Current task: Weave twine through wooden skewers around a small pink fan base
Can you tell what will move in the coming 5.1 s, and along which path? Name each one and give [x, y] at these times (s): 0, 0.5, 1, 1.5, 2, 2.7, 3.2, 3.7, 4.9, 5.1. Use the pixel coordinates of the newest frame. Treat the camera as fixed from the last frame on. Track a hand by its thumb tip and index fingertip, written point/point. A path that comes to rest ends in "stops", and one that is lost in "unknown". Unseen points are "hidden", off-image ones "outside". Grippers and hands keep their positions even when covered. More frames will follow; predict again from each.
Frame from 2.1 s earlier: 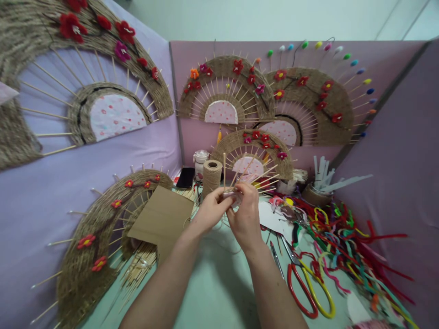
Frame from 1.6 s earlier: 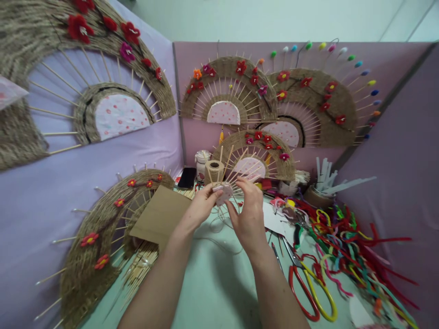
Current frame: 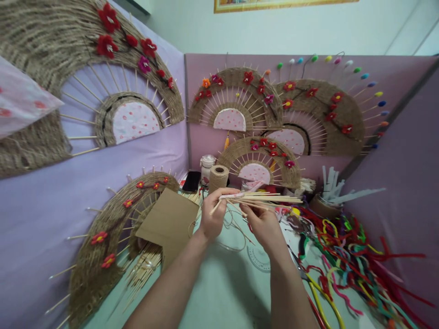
strand of jute twine: [237, 232] [237, 232] [236, 235] [265, 241] [267, 243] [250, 242] [247, 240] [247, 241] [250, 236] [250, 235]
left hand: [228, 196]/[239, 194] [238, 206]/[242, 193] [232, 200]/[238, 191] [238, 209]/[243, 193] [238, 210]/[244, 194] [241, 203]/[247, 195] [233, 193]/[237, 192] [234, 193]/[235, 192] stops
right hand: [240, 203]/[238, 205] [246, 202]/[244, 204] [271, 220]/[271, 215] [320, 243]/[316, 240] [324, 246]/[325, 243] [269, 204]/[270, 213] [267, 203]/[269, 214] [267, 203]/[269, 213] [314, 210]/[314, 200] [310, 204]/[310, 192]

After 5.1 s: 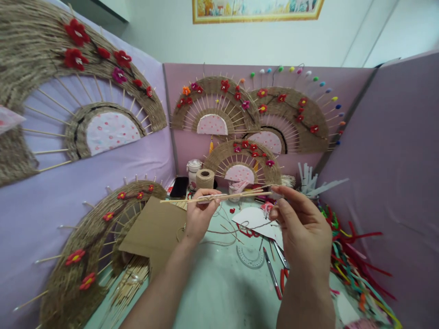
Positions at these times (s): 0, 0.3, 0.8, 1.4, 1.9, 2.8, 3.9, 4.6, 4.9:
small pink fan base with wooden skewers: [210, 197] [206, 195] [201, 192] [206, 195] [201, 197] [202, 197] [202, 197] [200, 195] [204, 194]
strand of jute twine: [230, 235] [229, 236] [225, 237] [227, 240] [224, 242] [225, 241] [228, 233] [224, 238] [225, 240]
left hand: [218, 197]/[217, 195] [215, 195]/[213, 193] [206, 189]/[204, 189] [205, 189]/[203, 191] [202, 192]/[199, 192] [210, 193]/[198, 188] [215, 197]/[199, 188] [198, 188]/[194, 189] [206, 193]/[199, 192]
right hand: [280, 200]/[280, 189] [275, 197]/[277, 193] [257, 198]/[262, 204] [237, 204]/[242, 213] [233, 208]/[238, 216] [233, 209]/[238, 216] [270, 198]/[274, 193] [236, 214]/[234, 218] [235, 214]/[233, 219]

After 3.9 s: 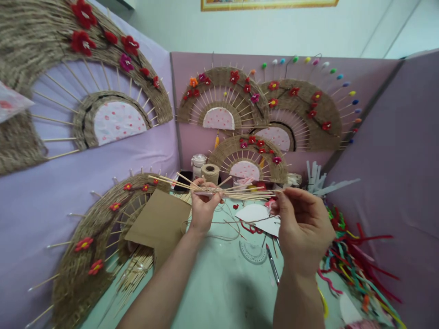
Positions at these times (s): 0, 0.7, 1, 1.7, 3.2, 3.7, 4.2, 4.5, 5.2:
small pink fan base with wooden skewers: [208, 191] [206, 189] [210, 189] [216, 192] [218, 194] [217, 193] [211, 190] [215, 189] [216, 189]
strand of jute twine: [235, 228] [229, 233] [229, 235] [226, 252] [223, 252] [226, 251] [224, 245] stops
left hand: [221, 192]/[205, 182] [204, 182]/[200, 183] [212, 187]/[205, 186] [226, 195]/[223, 191] unknown
right hand: [280, 195]/[285, 190] [242, 210]/[239, 214] [240, 210]/[238, 214] [229, 202]/[226, 188] [224, 208]/[214, 192] [232, 204]/[224, 188] [229, 201]/[226, 189] stops

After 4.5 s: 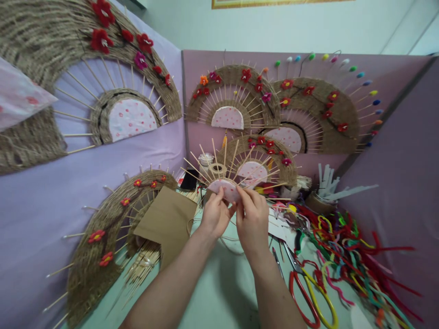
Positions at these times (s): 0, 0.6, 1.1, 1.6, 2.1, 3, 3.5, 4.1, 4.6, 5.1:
small pink fan base with wooden skewers: [224, 188] [225, 188] [219, 187] [216, 185] [213, 184] [205, 182] [210, 183] [219, 187] [208, 184] [211, 184]
strand of jute twine: [230, 244] [231, 243] [227, 241] [233, 235] [233, 233] [233, 239] [234, 237] stops
left hand: [222, 186]/[226, 186] [233, 189]/[225, 185] [222, 185]/[216, 183] [218, 182]/[214, 181] [215, 181]/[212, 181] [209, 179]/[201, 179] [208, 177]/[208, 180] [216, 180]/[219, 184] [209, 179]/[206, 181] [216, 181]/[207, 182]
right hand: [239, 200]/[236, 185] [238, 200]/[234, 187] [236, 204]/[228, 195] [233, 197]/[230, 206] [241, 197]/[241, 207] [269, 200]/[263, 199] [244, 208]/[248, 216] [242, 210]/[243, 216] [255, 207]/[256, 213] [270, 196]/[270, 199]

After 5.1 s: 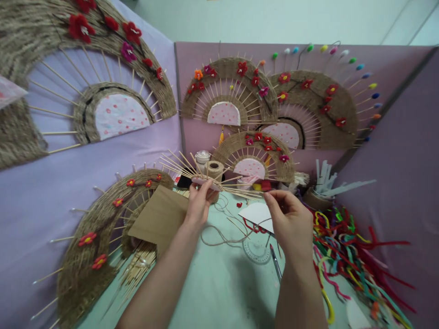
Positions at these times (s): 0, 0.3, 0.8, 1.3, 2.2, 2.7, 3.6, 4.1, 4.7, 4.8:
small pink fan base with wooden skewers: [206, 183] [206, 182] [218, 186] [221, 187] [229, 188] [228, 188] [232, 188] [230, 189] [227, 188] [226, 187]
left hand: [212, 179]/[203, 180] [210, 179]/[203, 179] [212, 179]/[214, 182] [216, 181]/[217, 183] [227, 187]/[225, 187] [219, 183]/[222, 184] [226, 187]/[228, 187] [235, 193]/[230, 188] stops
right hand: [267, 194]/[267, 197] [266, 193]/[266, 199] [235, 202]/[239, 211] [240, 195]/[239, 185] [240, 193]/[243, 190] [238, 192]/[240, 186] [243, 193]/[245, 192] [238, 195]/[240, 192] [237, 197]/[239, 193] [236, 198]/[238, 194]

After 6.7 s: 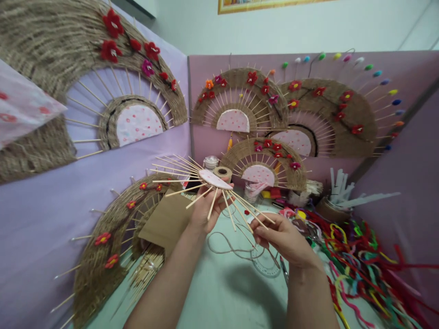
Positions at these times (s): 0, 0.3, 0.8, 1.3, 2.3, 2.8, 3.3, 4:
small pink fan base with wooden skewers: [214, 180] [212, 181] [213, 180] [209, 179] [244, 198] [244, 197] [254, 208] [252, 189]
strand of jute twine: [237, 248] [238, 248] [241, 246] [239, 248] [264, 262] [251, 250] stops
left hand: [224, 188]/[217, 174] [222, 187]/[215, 175] [223, 188]/[217, 176] [218, 186]/[213, 174] [250, 207]/[252, 193] [255, 211]/[252, 195] [265, 228]/[259, 206] [251, 203]/[246, 195]
right hand: [254, 228]/[252, 229] [262, 227]/[253, 228] [270, 234]/[260, 235] [263, 215]/[262, 227] [255, 218]/[254, 229] [271, 218]/[271, 210] [266, 228]/[266, 223] [268, 202]/[271, 192]

